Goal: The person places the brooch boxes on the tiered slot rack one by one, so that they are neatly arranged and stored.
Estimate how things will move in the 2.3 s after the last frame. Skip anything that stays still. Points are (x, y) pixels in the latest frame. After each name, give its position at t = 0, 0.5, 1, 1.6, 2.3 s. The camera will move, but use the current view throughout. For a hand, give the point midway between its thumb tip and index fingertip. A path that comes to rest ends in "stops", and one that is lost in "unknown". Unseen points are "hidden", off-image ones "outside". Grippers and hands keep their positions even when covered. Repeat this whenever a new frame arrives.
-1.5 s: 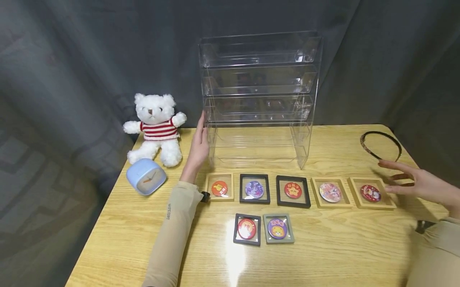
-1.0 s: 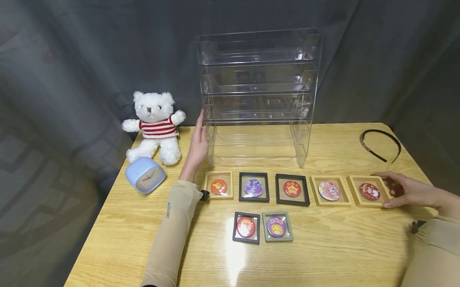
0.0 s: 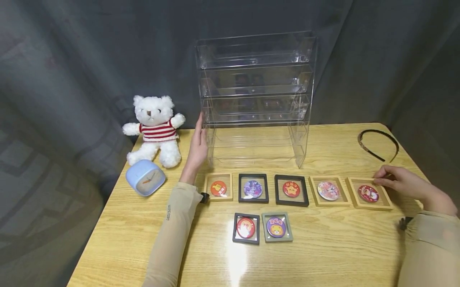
yellow brooch box with red badge: (369, 194) (371, 190) (366, 167) (340, 134) (313, 88)
right hand: (380, 181) (379, 178) (386, 157) (367, 123) (341, 71)

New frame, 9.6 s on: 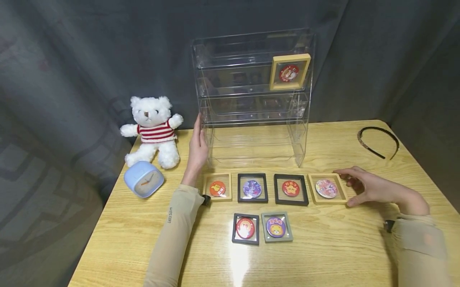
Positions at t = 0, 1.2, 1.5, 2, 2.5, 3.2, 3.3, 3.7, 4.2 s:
yellow brooch box with pink badge: (327, 188) (330, 184) (330, 184) (331, 184) (333, 173) (324, 143) (320, 136) (301, 111) (278, 85)
right hand: (345, 191) (351, 188) (348, 187) (351, 178) (353, 165) (349, 134) (345, 127) (325, 98) (300, 69)

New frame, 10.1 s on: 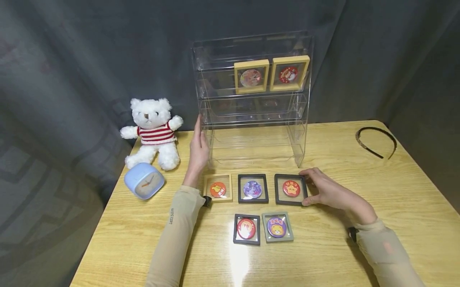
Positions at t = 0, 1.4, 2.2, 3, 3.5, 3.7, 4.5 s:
black brooch box with red paw badge: (291, 189) (295, 181) (294, 164) (292, 139) (284, 126) (279, 118) (255, 90)
right hand: (304, 191) (308, 174) (312, 159) (312, 132) (305, 116) (299, 107) (273, 76)

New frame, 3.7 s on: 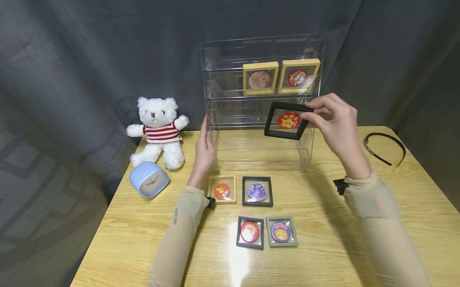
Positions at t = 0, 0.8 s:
black brooch box with red paw badge: (288, 120) (265, 91)
right hand: (309, 110) (284, 78)

